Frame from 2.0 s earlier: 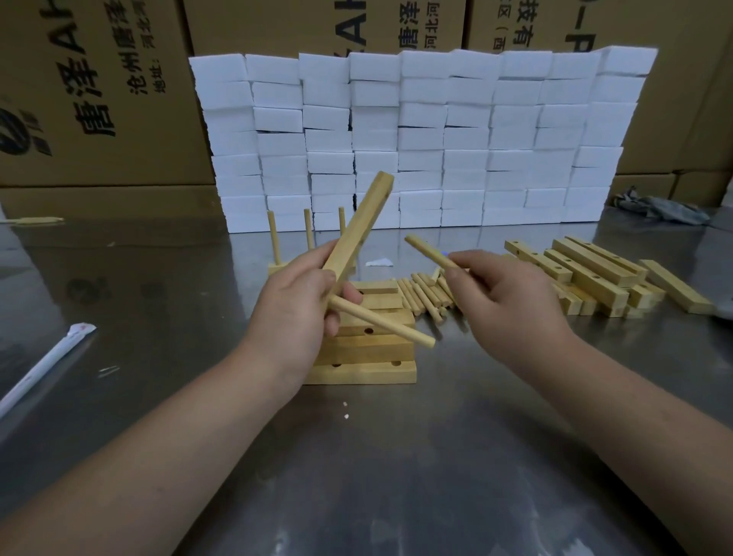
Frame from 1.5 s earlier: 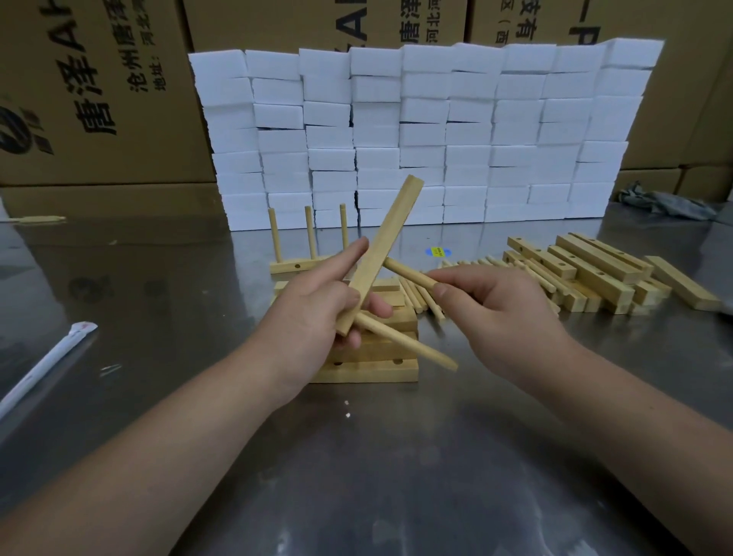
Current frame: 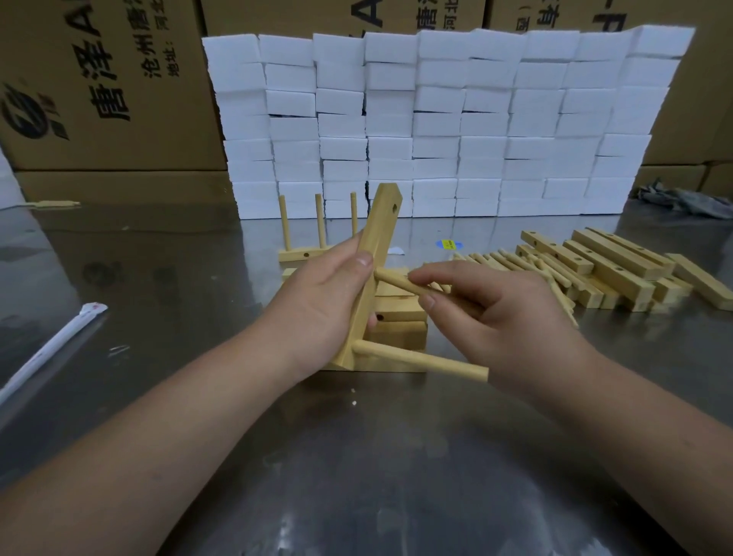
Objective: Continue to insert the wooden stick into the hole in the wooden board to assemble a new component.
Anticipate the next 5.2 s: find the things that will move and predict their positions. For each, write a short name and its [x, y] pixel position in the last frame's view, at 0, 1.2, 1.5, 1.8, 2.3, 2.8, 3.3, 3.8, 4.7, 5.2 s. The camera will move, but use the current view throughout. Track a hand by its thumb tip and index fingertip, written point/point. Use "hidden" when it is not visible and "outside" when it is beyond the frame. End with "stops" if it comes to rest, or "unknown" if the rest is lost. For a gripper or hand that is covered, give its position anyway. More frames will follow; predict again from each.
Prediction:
wooden board with holes and a fitted peg: [366, 275] [369, 284] [371, 282] [366, 274] [376, 291] [370, 281] [367, 284] [360, 269] [361, 300] [348, 320]
round wooden stick: [429, 295] [423, 302] [422, 300] [427, 288] [438, 309] [433, 297] [426, 299] [421, 288] [454, 262] [438, 287]
left hand: [364, 242]/[395, 258] [370, 264]/[403, 224] [371, 260]/[401, 222] [363, 250]/[393, 221] [384, 270]/[403, 221] [371, 252]/[396, 216] [373, 261]/[395, 214] [358, 238]/[389, 205] [370, 279]/[403, 243] [382, 258]/[400, 207]
right hand: [418, 298]/[399, 283] [421, 301]/[423, 315] [422, 297]/[429, 309] [415, 287]/[416, 288] [407, 306]/[397, 290] [413, 299]/[401, 286] [413, 285]/[402, 303] [417, 280]/[417, 302] [447, 253]/[431, 250] [424, 279]/[409, 292]

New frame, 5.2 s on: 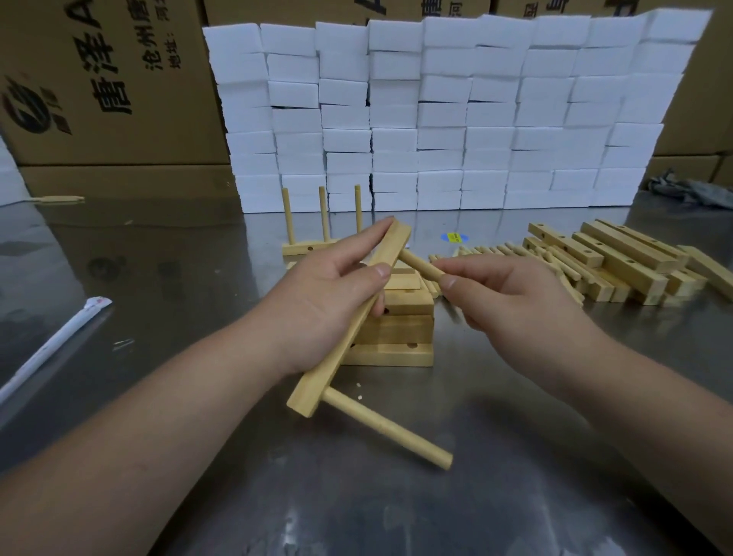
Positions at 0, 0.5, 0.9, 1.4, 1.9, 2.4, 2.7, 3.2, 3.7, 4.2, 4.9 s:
wooden board with holes and a fitted peg: [353, 314] [356, 317] [364, 304] [378, 286] [359, 256] [380, 271] [381, 272] [384, 278] [382, 277] [382, 277] [346, 247]
round wooden stick: [446, 280] [453, 280] [461, 272] [469, 261] [471, 252] [438, 289] [440, 293] [442, 300] [435, 302] [425, 298] [415, 240]
left hand: [388, 250]/[407, 197] [390, 252]/[413, 206] [397, 250]/[419, 240] [397, 262]/[422, 242] [374, 242]/[396, 258] [373, 255]/[416, 239] [380, 254]/[415, 229] [387, 266]/[416, 231] [392, 266]/[422, 270] [392, 267]/[419, 227] [344, 234]/[368, 267]
right hand: [431, 272]/[415, 285] [434, 281]/[410, 271] [445, 267]/[443, 282] [452, 256]/[442, 256] [470, 239]/[464, 278] [426, 289]/[417, 290] [426, 292]/[404, 281] [418, 299]/[402, 278] [409, 300]/[401, 291] [413, 287]/[417, 314] [493, 291]/[501, 287]

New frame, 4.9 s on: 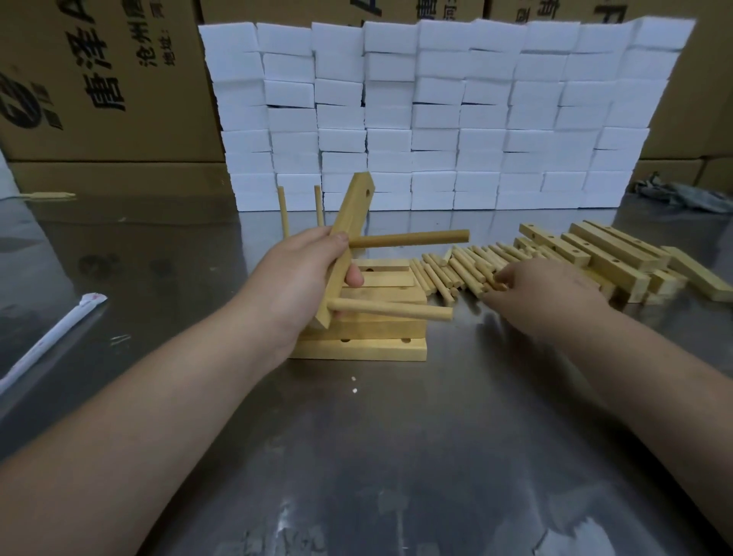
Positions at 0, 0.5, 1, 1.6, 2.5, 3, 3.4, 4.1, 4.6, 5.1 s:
wooden board with holes and a fitted peg: [342, 244] [353, 257] [358, 273] [358, 286] [349, 311] [346, 308] [356, 304] [355, 313] stops
round wooden stick: [409, 238] [418, 259] [423, 296] [425, 317] [428, 328] [421, 332] [432, 332] [430, 343] [422, 351] [423, 350]
round wooden stick: hidden hidden [459, 246] [449, 258] [436, 271] [435, 275] [447, 268] [443, 277] stops
left hand: [340, 232]/[364, 264] [352, 240]/[371, 266] [353, 259]/[379, 219] [372, 267]/[392, 240] [375, 245]/[391, 213] [379, 249]/[391, 227] [385, 261]/[401, 216] [387, 263]/[412, 226] [385, 269]/[407, 225] [387, 271]/[414, 228]
right hand: [485, 289]/[492, 285] [519, 289]/[515, 300] [467, 252]/[442, 256] [450, 249]/[440, 273] [434, 279]/[418, 282] [432, 278]/[411, 267] [440, 274]/[417, 260] [430, 274]/[432, 279] [433, 263]/[417, 292] [432, 262]/[422, 300]

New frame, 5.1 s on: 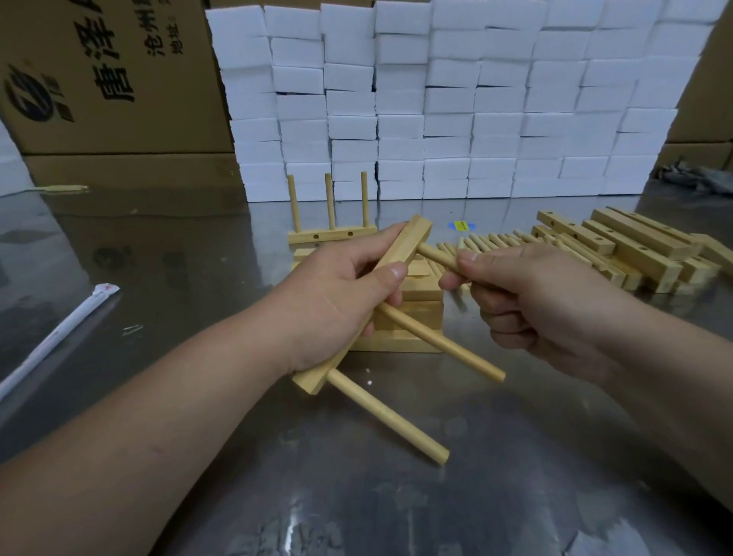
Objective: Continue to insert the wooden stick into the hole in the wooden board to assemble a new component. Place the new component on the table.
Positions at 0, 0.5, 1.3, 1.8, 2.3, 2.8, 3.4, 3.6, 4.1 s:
wooden board with holes and a fitted peg: [366, 303] [345, 284] [438, 203] [428, 236] [385, 181] [331, 241] [333, 237] [345, 237] [346, 237]
round wooden stick: [441, 342] [406, 216] [462, 116] [426, 162] [381, 113] [328, 205] [331, 202] [344, 202] [343, 202]
round wooden stick: [460, 265] [466, 168] [547, 133] [505, 155] [446, 104] [364, 204] [365, 201] [380, 202] [380, 202]
left hand: [403, 259]/[432, 213] [385, 228]/[412, 243] [326, 167]/[361, 191] [365, 230]/[353, 202] [329, 181]/[317, 167] [294, 245]/[291, 245] [297, 234]/[286, 236] [299, 235]/[286, 237] [323, 235]/[293, 237]
right hand: [450, 250]/[440, 288] [472, 239]/[458, 210] [493, 217]/[477, 202] [479, 228]/[496, 190] [474, 242]/[480, 213] [462, 258]/[456, 248] [459, 266]/[450, 269] [461, 264]/[452, 268] [456, 268]/[447, 277]

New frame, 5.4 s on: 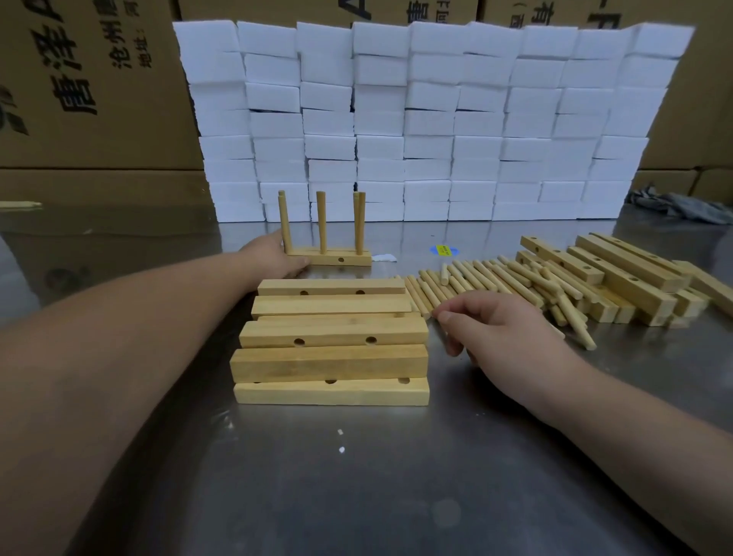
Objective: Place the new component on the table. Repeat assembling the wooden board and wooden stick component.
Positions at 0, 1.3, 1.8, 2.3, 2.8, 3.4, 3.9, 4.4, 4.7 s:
round wooden stick: [361, 222] [354, 219] [353, 218] [353, 216] [353, 208] stops
wooden board with holes: [334, 334] [334, 334] [334, 334] [334, 334] [334, 334] [342, 329] [351, 336] [318, 260] [333, 225]
round wooden stick: hidden hidden hidden hidden hidden hidden hidden [530, 226] [479, 226]
left hand: [308, 257]/[291, 244] [274, 249]/[265, 238] [290, 249]/[282, 251] [271, 241]/[267, 244] [298, 221]/[296, 232] [353, 344]/[349, 306] [357, 336]/[365, 274] [310, 261]/[331, 249] [350, 220]/[336, 217]
right hand: [438, 309]/[428, 325] [434, 310]/[426, 328] [431, 311]/[422, 331] [445, 303]/[434, 319] [490, 313]/[472, 286] [486, 311]/[471, 289] [474, 304]/[466, 296] [568, 236]/[535, 220] [527, 232]/[494, 258]

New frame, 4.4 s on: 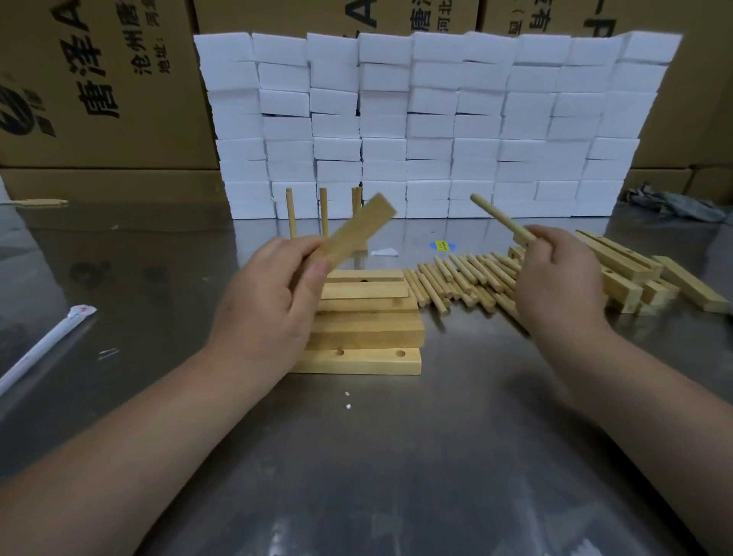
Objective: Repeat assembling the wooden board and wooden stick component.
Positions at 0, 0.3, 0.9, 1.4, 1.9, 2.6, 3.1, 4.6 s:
wooden board with holes: [330, 252] [342, 224] [368, 254] [370, 280] [371, 291] [363, 308] [363, 315] [362, 317]
round wooden stick: [512, 225] [464, 224] [442, 259] [444, 260] [449, 247] [450, 264] [446, 267] [449, 272]
left hand: [324, 253]/[340, 244] [356, 220]/[344, 217] [355, 233]/[387, 256] [371, 255]/[383, 203] [373, 249]/[389, 209] [373, 252]/[397, 214] [380, 251]/[395, 200] [397, 263]/[418, 221]
right hand: [542, 233]/[517, 219] [504, 230]/[476, 252] [492, 237]/[468, 247] [454, 254]/[456, 261] [461, 246]/[453, 245] [444, 265]/[442, 264] [441, 270]/[422, 251] [441, 256]/[435, 273]

